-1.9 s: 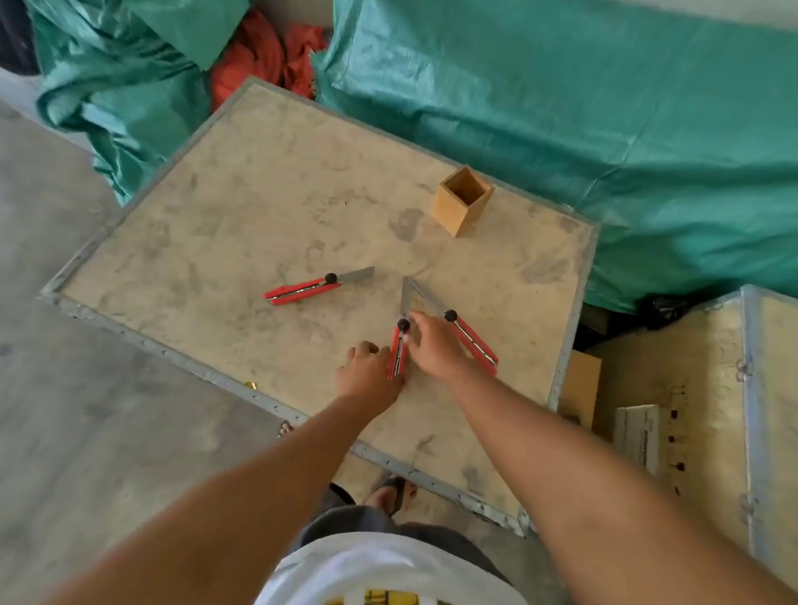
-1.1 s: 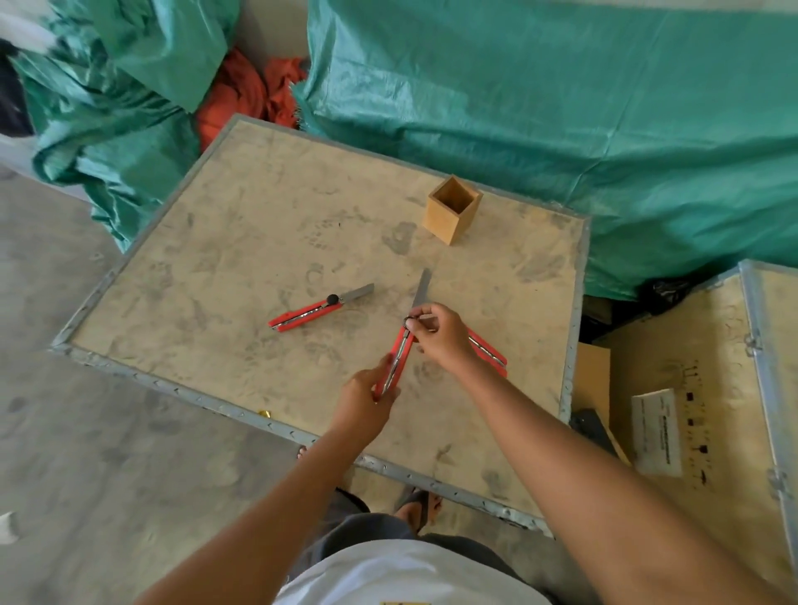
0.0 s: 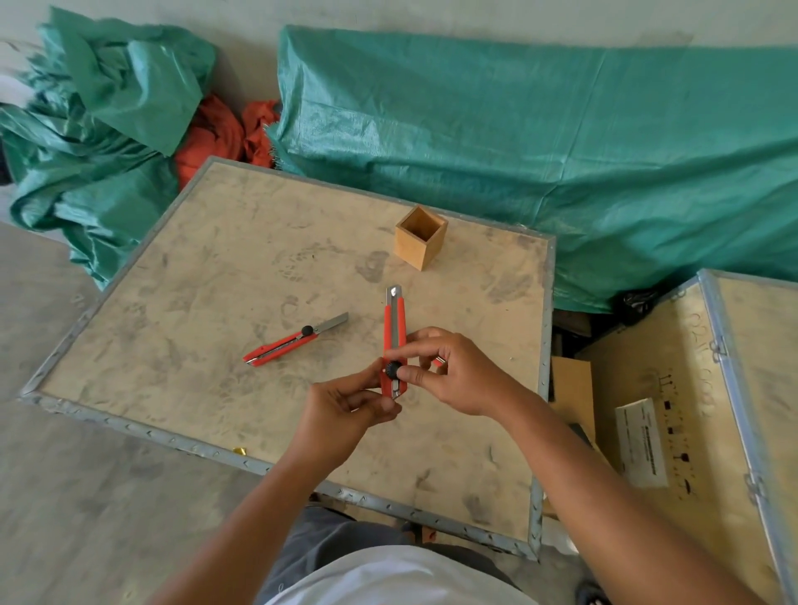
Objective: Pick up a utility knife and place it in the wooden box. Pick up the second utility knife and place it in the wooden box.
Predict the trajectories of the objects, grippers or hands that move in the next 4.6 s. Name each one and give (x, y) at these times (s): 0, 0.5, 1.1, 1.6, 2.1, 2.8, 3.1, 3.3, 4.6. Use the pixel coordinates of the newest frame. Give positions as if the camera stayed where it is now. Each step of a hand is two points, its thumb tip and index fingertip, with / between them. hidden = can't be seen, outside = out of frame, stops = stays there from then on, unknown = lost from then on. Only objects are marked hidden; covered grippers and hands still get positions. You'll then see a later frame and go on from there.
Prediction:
red utility knife: (394, 342) (397, 327) (421, 282) (444, 187) (433, 218) stops
red utility knife: (286, 344) (286, 344) (286, 344) (286, 344) (286, 344) (286, 344) (286, 344) (287, 342) (381, 283)
left hand: (392, 407)/(391, 363) (392, 396)/(392, 348) (397, 344)/(406, 304) (421, 223)/(421, 201) (414, 233)/(405, 213) (369, 244)/(360, 233) (295, 309)/(288, 295) (270, 351)/(264, 331) (366, 333)/(367, 293)
right hand: (398, 371)/(384, 352) (392, 362)/(400, 350) (423, 287)/(423, 276) (448, 192)/(449, 178) (439, 220)/(437, 207) (394, 254)/(397, 238) (328, 305)/(331, 295) (303, 335)/(311, 322) (392, 245)/(391, 235)

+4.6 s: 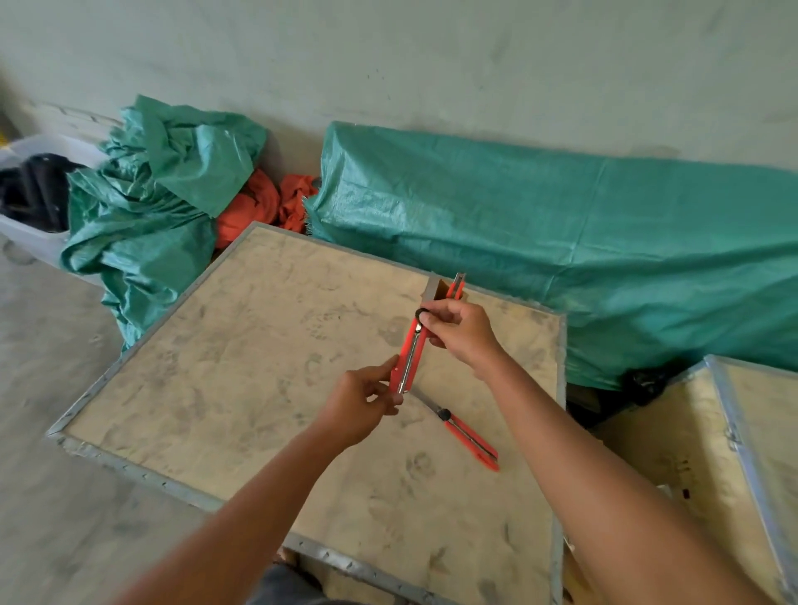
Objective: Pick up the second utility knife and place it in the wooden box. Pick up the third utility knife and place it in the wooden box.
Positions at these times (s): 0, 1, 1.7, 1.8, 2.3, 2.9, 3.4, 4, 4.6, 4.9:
red utility knife: (410, 351) (436, 293) (451, 290) (451, 290) (470, 273) (448, 280) stops
red utility knife: (466, 435) (466, 435) (466, 435) (466, 435) (466, 435) (466, 435) (466, 435) (466, 435) (463, 443) (449, 459)
left hand: (395, 398)/(397, 359) (427, 348)/(425, 311) (437, 344)/(438, 306) (438, 344)/(440, 307) (447, 312)/(450, 284) (443, 307)/(430, 289) (439, 305)/(432, 289) (443, 349)/(432, 331) (419, 402)/(422, 394) (415, 406)/(419, 398)
right hand: (423, 317)/(422, 308) (429, 323)/(439, 314) (442, 316)/(448, 306) (439, 316)/(451, 310) (477, 276)/(476, 263) (454, 283)/(449, 275) (453, 288)/(448, 280) (469, 341)/(464, 333) (450, 427)/(444, 416) (437, 437)/(435, 424)

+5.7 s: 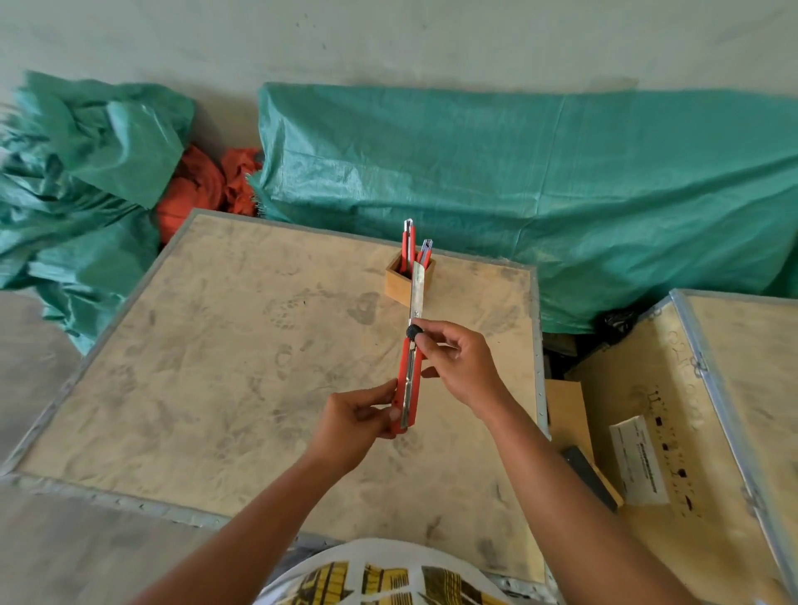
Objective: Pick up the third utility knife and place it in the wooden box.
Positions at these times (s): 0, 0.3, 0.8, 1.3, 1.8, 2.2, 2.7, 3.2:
red utility knife: (409, 374) (404, 369) (415, 352) (415, 344) (427, 337) (440, 271) (432, 228) (425, 255)
left hand: (394, 416)/(396, 386) (385, 401)/(390, 377) (398, 392)/(404, 367) (398, 384)/(403, 358) (406, 378)/(413, 353) (413, 309)/(420, 290) (407, 268)/(399, 242) (412, 280)/(406, 260)
right hand: (420, 340)/(414, 323) (409, 377)/(402, 361) (410, 387)/(416, 375) (411, 380)/(413, 362) (433, 349)/(432, 337) (450, 276)/(448, 255) (438, 236)/(435, 223) (429, 271)/(425, 252)

